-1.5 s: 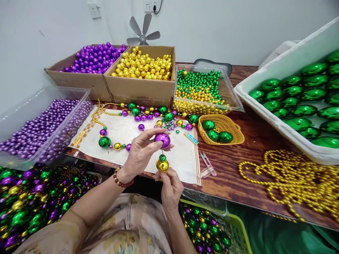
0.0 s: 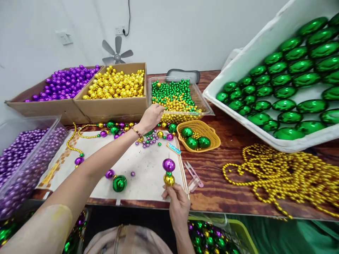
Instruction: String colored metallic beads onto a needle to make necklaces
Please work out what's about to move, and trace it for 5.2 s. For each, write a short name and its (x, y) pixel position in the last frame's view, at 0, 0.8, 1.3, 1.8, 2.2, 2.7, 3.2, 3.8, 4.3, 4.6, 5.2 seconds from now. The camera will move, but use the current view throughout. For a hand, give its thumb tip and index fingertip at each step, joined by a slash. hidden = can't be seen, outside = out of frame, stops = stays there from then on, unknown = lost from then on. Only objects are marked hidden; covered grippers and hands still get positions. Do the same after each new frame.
long beading needle: (169, 171) (165, 169) (159, 165) (159, 168) (158, 166) (178, 175) (202, 178) (234, 181) (327, 208) outside (271, 219)
large purple bead: (169, 165) (163, 163) (157, 158) (157, 161) (157, 158) (168, 176) (164, 176) (160, 176) (156, 176) (153, 176) (148, 176)
large gold bead: (169, 180) (166, 180) (164, 179) (164, 181) (161, 177) hidden hidden hidden hidden hidden (134, 183)
small green bead: (169, 174) (166, 171) (160, 169) (160, 171) (158, 169) hidden hidden hidden hidden hidden (145, 179)
small gold bead: hidden hidden (151, 139) (151, 144) (155, 151) (174, 174) (172, 180) (166, 177) (163, 178) (161, 179) (157, 181)
left hand: (161, 112)/(165, 111) (170, 103)/(172, 103) (150, 137)/(152, 136) (150, 143)/(152, 140) (155, 149)/(158, 147) (176, 177)/(179, 164) (172, 184)/(175, 182) (167, 180)/(169, 180) (158, 179)/(159, 181) (155, 182)/(157, 181) (194, 143)/(188, 140)
right hand: (169, 185)/(165, 189) (169, 184)/(165, 190) (166, 188)/(163, 192) (165, 192)/(163, 197) (159, 187)/(158, 190) (178, 179)/(178, 176) (203, 176)/(204, 180) (209, 177)/(205, 178) (321, 212)/(319, 214) outside (244, 210)/(244, 205)

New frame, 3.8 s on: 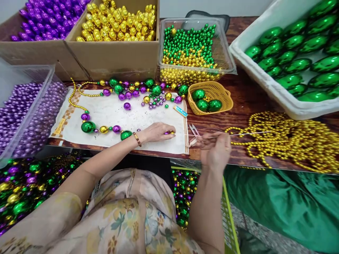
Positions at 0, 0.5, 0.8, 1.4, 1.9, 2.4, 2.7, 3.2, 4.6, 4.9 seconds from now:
long beading needle: (245, 133) (331, 153) outside (267, 162) (216, 153) (195, 124) (182, 122) (177, 135) (170, 134) (171, 135)
large purple bead: (166, 133) (162, 133) (160, 133) (155, 133) stops
small gold bead: (173, 133) (169, 135) (167, 136) (163, 138) stops
large green bead: (202, 105) (202, 105) (202, 105) (203, 105) (205, 97) (178, 131) (168, 132) (163, 114) (166, 110) (171, 116)
left hand: (173, 135)/(175, 136) (165, 135)/(165, 137) (161, 138)/(163, 138) (207, 103)/(201, 100) (212, 93)/(210, 87) (179, 134)/(182, 118) (172, 139)/(172, 126) (162, 106)/(162, 108) (165, 104)/(165, 101) (170, 113)/(171, 105)
right hand: (218, 131)/(212, 134) (319, 158)/(320, 157) outside/(338, 171) (245, 156)/(244, 154) (218, 156)/(216, 153) (184, 136)/(182, 135) (178, 135)/(177, 131) (177, 150)/(175, 146) (172, 150)/(168, 149) (173, 145)/(169, 144)

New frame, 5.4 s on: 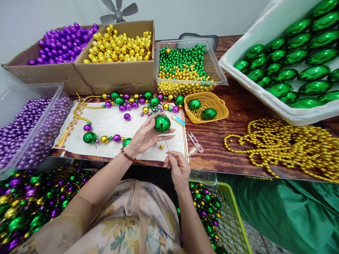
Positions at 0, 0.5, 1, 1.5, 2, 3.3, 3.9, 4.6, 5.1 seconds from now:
long beading needle: (167, 144) (166, 145) (170, 145) (176, 132) (169, 135) (171, 134) (175, 116) (180, 106) (165, 117)
large green bead: (162, 124) (163, 124) (170, 134) (178, 138) (172, 139) (173, 137) (172, 130) stops
small lilac bead: hidden hidden hidden hidden (154, 119) (169, 127) hidden hidden (174, 128)
left hand: (157, 118)/(162, 114) (157, 117)/(164, 113) (166, 128)/(172, 124) (152, 119)/(155, 118) (155, 115)/(156, 115) (172, 122)/(175, 125) (179, 109)/(183, 114) (146, 113)/(148, 107) (145, 103)/(147, 104)
right hand: (170, 154)/(166, 154) (169, 158)/(166, 158) (170, 150)/(168, 147) (176, 148)/(176, 151) (174, 149)/(173, 153) (174, 145)/(173, 149) (174, 129)/(173, 125) (182, 107)/(182, 109) (168, 132)/(165, 132)

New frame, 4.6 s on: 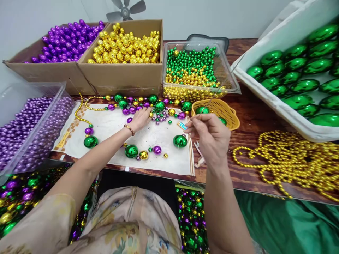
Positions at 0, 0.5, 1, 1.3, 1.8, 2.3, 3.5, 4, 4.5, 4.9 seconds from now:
long beading needle: (190, 119) (172, 127) (164, 137) (162, 136) (163, 136) (166, 138) (184, 129) (169, 130) (167, 132) (167, 134)
large gold bead: (150, 114) (151, 115) (154, 114) (155, 114) (156, 115) (164, 123) (183, 137) (174, 142) (173, 144) (173, 145)
left hand: (149, 118)/(152, 112) (150, 111)/(152, 111) (151, 105)/(157, 109) (151, 103)/(159, 108) (154, 105)/(160, 110) (166, 118)/(170, 117) (156, 120)/(158, 120) (158, 113)/(162, 111) stops
right hand: (193, 119)/(192, 122) (174, 143)/(170, 143) (171, 155)/(166, 153) (169, 155)/(164, 153) (168, 155)/(164, 153) (168, 149)/(165, 148) (181, 146)/(179, 147) (176, 152)/(173, 151) stops

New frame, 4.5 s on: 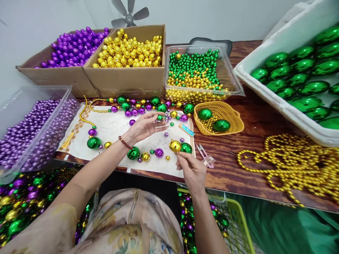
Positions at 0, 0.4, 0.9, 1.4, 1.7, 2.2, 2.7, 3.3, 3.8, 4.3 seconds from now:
long beading needle: (169, 134) (169, 135) (180, 130) (187, 129) (181, 127) (173, 130) (165, 132) (167, 133) (170, 134) (189, 134)
large gold bead: (175, 146) (174, 147) (180, 140) (185, 139) (182, 137) (177, 144) (172, 147) (172, 146) (172, 143) (190, 144)
small green bead: (160, 118) (160, 118) (180, 129) (187, 129) (181, 127) (174, 135) (168, 138) (169, 136) (169, 132) (189, 135)
large purple bead: (132, 123) (132, 123) (132, 123) (133, 124) (144, 122) (158, 117) (157, 113) (161, 115) (168, 123) (189, 127)
left hand: (160, 116)/(163, 114) (160, 115)/(165, 114) (163, 131)/(167, 128) (132, 127)/(138, 124) (146, 122)/(147, 117) (156, 113)/(159, 112) (156, 109)/(157, 111) (161, 113)/(163, 110) (169, 121)/(173, 116) (188, 84)/(191, 86)
right hand: (178, 156)/(175, 155) (177, 156)/(174, 155) (179, 149)/(178, 150) (182, 146)/(181, 147) (183, 147)/(182, 147) (179, 152)/(178, 153) (176, 155)/(173, 156) (175, 154)/(173, 155) (174, 151)/(174, 149) (192, 147)/(188, 152)

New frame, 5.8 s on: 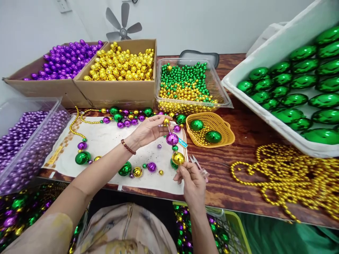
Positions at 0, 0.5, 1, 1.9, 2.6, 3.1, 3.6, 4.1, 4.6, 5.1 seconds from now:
long beading needle: (174, 145) (173, 147) (175, 144) (196, 145) (233, 134) outside hidden (322, 129) (211, 119) (179, 158)
large gold bead: (179, 159) (175, 161) (173, 165) (163, 168) (168, 172) (157, 186) (170, 198) (142, 187) stops
small green bead: (175, 148) (173, 146) (174, 142) hidden hidden hidden hidden hidden (146, 154) (146, 154)
large purple bead: (172, 139) (170, 138) (177, 137) (176, 152) (177, 150) (168, 152) (160, 154) (153, 155) (140, 153) (140, 153)
small gold bead: (166, 121) (170, 129) hidden hidden hidden hidden hidden hidden hidden hidden
multicolored bead necklace strand: (97, 159) (97, 159) (97, 159) (97, 159) (97, 159) (82, 183) (71, 195) (93, 163) (97, 159) (100, 157)
left hand: (167, 118)/(170, 119) (169, 126)/(171, 125) (182, 123)/(188, 124) (191, 146)/(188, 151) (192, 148)/(187, 152) (198, 154)/(197, 156) (184, 155)/(185, 155) (153, 153)/(157, 154) (138, 152)/(140, 153) (133, 150)/(136, 150)
right hand: (180, 164)/(179, 168) (177, 164)/(177, 168) (181, 162)/(180, 162) (211, 137)/(212, 141) (211, 138)/(208, 139) (298, 146)/(298, 154) unknown

